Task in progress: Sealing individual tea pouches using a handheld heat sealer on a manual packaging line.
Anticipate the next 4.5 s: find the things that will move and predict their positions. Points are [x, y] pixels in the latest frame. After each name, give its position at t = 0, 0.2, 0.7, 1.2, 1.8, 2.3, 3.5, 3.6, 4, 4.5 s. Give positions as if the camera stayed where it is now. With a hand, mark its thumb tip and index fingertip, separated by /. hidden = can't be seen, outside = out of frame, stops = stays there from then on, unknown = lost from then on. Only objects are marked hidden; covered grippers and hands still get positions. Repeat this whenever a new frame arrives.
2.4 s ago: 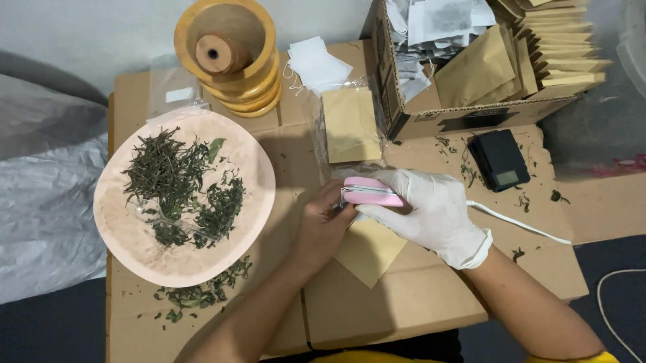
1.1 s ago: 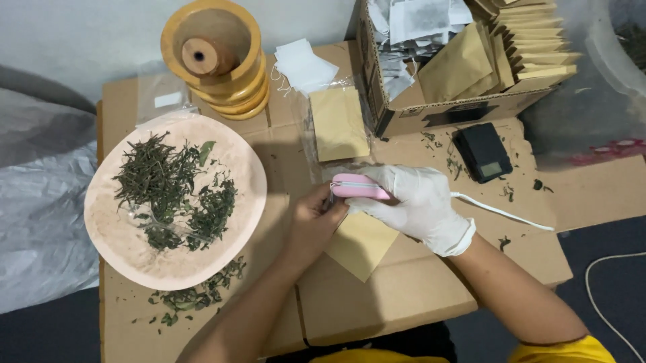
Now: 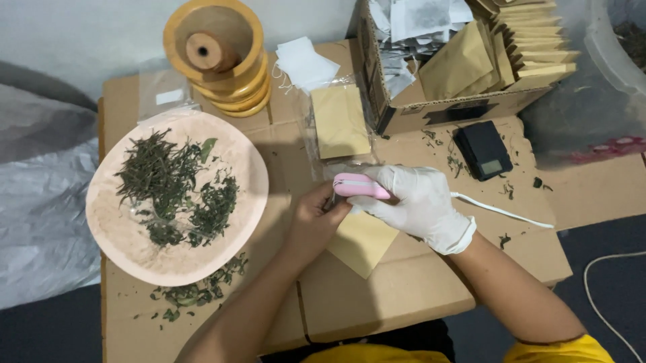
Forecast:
left hand: [348, 200]/[354, 188] [348, 200]/[355, 192] [352, 198]/[356, 192] [351, 200]/[357, 187] [352, 204]/[356, 186] [355, 203]/[356, 185] [354, 199]/[358, 197] [355, 196]/[360, 194] [348, 206]/[352, 201] [349, 206]/[354, 197]

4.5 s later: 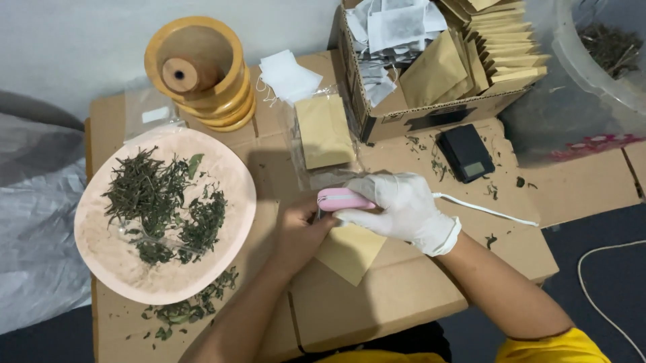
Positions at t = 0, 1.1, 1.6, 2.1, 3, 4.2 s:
left hand: [336, 212]/[340, 203] [332, 213]/[334, 221] [333, 212]/[334, 222] [334, 213]/[336, 222] [337, 210]/[338, 216] [336, 213]/[337, 215]

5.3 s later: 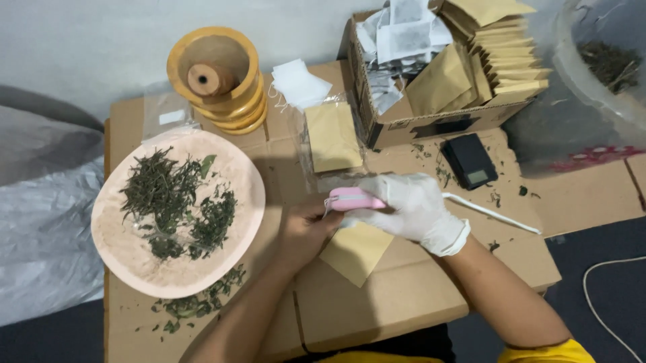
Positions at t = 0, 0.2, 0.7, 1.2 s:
left hand: [348, 204]/[352, 212] [348, 199]/[354, 202] [346, 212]/[354, 216] [342, 216]/[342, 230]

